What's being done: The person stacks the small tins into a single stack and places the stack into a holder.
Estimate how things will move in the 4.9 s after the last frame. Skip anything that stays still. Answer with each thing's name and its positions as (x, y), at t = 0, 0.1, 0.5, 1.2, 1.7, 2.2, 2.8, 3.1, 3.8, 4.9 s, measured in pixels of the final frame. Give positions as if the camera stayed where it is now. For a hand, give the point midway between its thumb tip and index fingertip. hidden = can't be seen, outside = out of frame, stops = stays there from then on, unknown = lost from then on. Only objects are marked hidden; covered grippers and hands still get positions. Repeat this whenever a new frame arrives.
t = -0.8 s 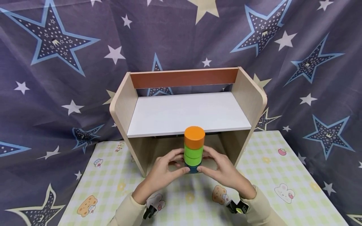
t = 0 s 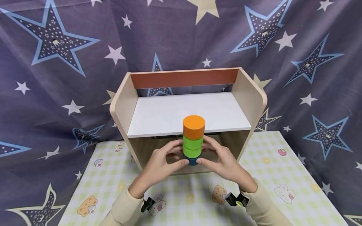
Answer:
stack of orange, green and blue tins: (193, 140) (193, 138) (194, 133) (194, 122) (194, 116) (193, 112) (193, 110) (193, 109) (193, 107) (190, 100)
left hand: (183, 151) (183, 149) (183, 145) (184, 135) (184, 130) (183, 126) (182, 125) (183, 124) (181, 120) (179, 120)
right hand: (194, 147) (194, 145) (196, 140) (197, 130) (197, 125) (196, 122) (195, 120) (195, 119) stops

